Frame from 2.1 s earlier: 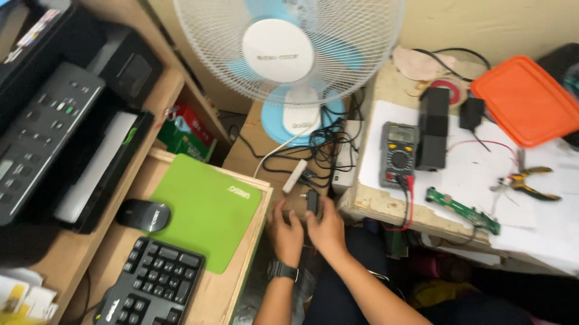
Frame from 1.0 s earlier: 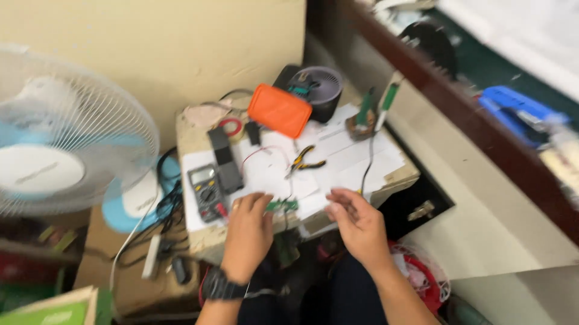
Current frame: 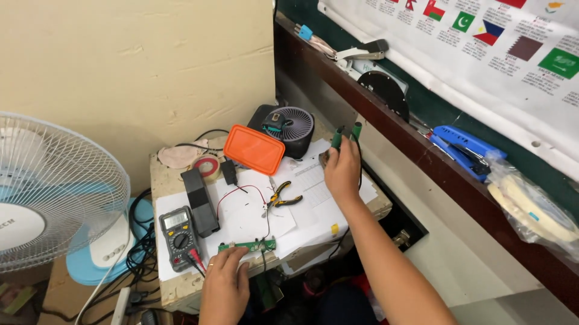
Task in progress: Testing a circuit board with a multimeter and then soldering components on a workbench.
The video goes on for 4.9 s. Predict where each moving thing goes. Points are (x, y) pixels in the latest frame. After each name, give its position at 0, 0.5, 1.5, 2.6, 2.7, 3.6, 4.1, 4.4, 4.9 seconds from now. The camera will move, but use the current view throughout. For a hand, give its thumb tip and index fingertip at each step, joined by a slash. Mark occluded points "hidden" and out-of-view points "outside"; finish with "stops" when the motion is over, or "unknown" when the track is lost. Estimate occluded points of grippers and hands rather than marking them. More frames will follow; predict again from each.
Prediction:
green-handled soldering iron: (337, 141) (338, 237) (317, 260) (258, 300) (288, 284) (309, 256) outside outside outside
black power adapter: (150, 318) (150, 318) (150, 318) (243, 315) (269, 301) (315, 207) stops
left hand: (244, 264)/(246, 249) (234, 259)/(237, 246) (229, 293)/(230, 282) outside outside/(249, 320) outside outside outside outside
right hand: (333, 148)/(337, 137) (351, 237)/(358, 233) (325, 277)/(328, 267) outside outside/(280, 311) (287, 276)/(297, 277) outside outside outside

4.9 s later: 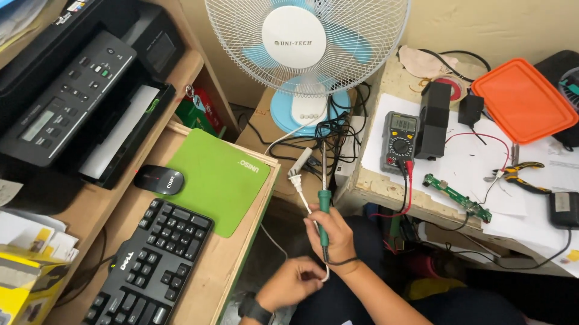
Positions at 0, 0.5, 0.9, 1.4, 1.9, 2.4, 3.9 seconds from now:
green-handled soldering iron: (325, 198) (324, 199) (325, 188) (324, 184) (324, 187) (347, 216) outside
white plug with cord: (295, 180) (296, 187) (300, 188) (303, 193) (300, 192) (314, 213) hidden
left hand: (320, 280)/(326, 277) (306, 203)/(304, 201) (307, 199)/(309, 196) (298, 199)/(302, 196) (306, 214)/(310, 209) (331, 233)/(337, 231) (465, 193)/(466, 199)
right hand: (308, 221)/(309, 221) (310, 220)/(308, 218) (309, 208)/(307, 205) (315, 201)/(309, 198) (312, 206)/(308, 203) (332, 236)/(331, 230) outside

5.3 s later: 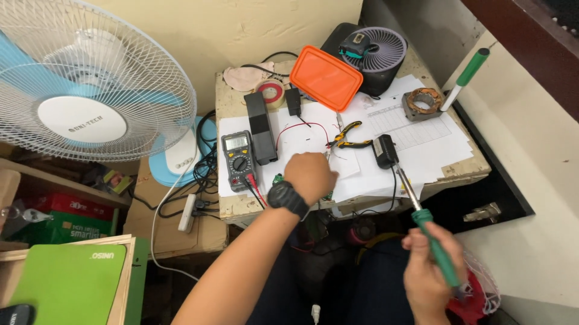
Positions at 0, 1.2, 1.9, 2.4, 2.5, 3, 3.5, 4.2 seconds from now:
green-handled soldering iron: (422, 218) (367, 175) (379, 172) (336, 130) (337, 131) (374, 133) (332, 174) (385, 140)
small coil of solder wire: (326, 154) (326, 154) (326, 154) (328, 153) (330, 156) (319, 173) (303, 199) (278, 202)
thin red wire with connector: (305, 124) (277, 131) (286, 128) (294, 125) (294, 126) (306, 128) stops
left hand: (335, 173)/(319, 174) (293, 205)/(292, 205) (308, 201)/(303, 201) (313, 200)/(310, 198) (312, 202)/(311, 199) (290, 204)/(291, 194) (301, 205)/(304, 185) (282, 200)/(283, 196)
right hand: (418, 234)/(428, 225) (348, 194)/(355, 184) (365, 187)/(369, 180) (338, 152)/(329, 142) (340, 153)/(330, 144) (366, 155)/(359, 146) (317, 202)/(329, 190) (394, 142)/(395, 134)

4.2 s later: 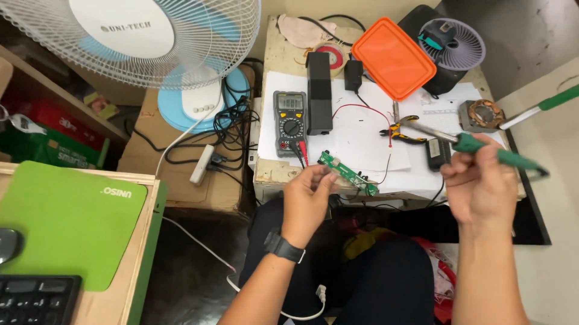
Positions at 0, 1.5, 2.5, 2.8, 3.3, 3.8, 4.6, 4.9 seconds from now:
green-handled soldering iron: (466, 143) (380, 149) (431, 155) (420, 158) (416, 161) stops
right hand: (481, 147)/(477, 138) (363, 181)/(366, 167) (441, 147)/(442, 153) (429, 148)/(429, 155) (423, 150)/(422, 156) stops

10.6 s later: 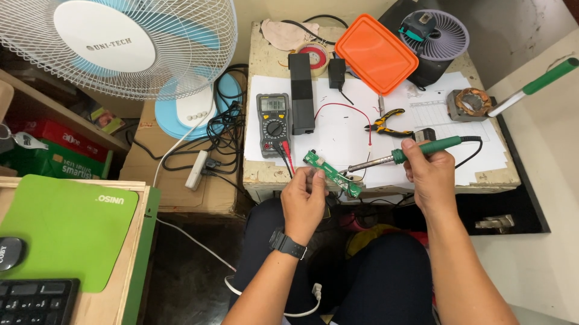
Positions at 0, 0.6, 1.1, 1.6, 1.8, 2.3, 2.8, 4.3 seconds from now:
green-handled soldering iron: (399, 155) (400, 156) (441, 168) (473, 186) (466, 187) (456, 207) (452, 212) (378, 169)
small coil of solder wire: (314, 172) (315, 171) (306, 173) (335, 138) (347, 128) stops
thin red wire with connector: (347, 106) (347, 106) (347, 106) (347, 106) (347, 106) (347, 106) (350, 104) (308, 113)
left hand: (320, 172)/(321, 178) (320, 172)/(322, 178) (310, 174)/(312, 174) (330, 145)/(328, 138) (339, 132)/(337, 124) (356, 156)/(357, 157) (355, 164)/(364, 152) (323, 188)/(318, 185)
right hand: (406, 139)/(407, 154) (408, 139)/(409, 154) (458, 159)/(457, 168) (494, 185)/(489, 192) (485, 188)/(480, 192) (467, 214)/(469, 206) (452, 222)/(456, 210) (346, 186)/(358, 172)

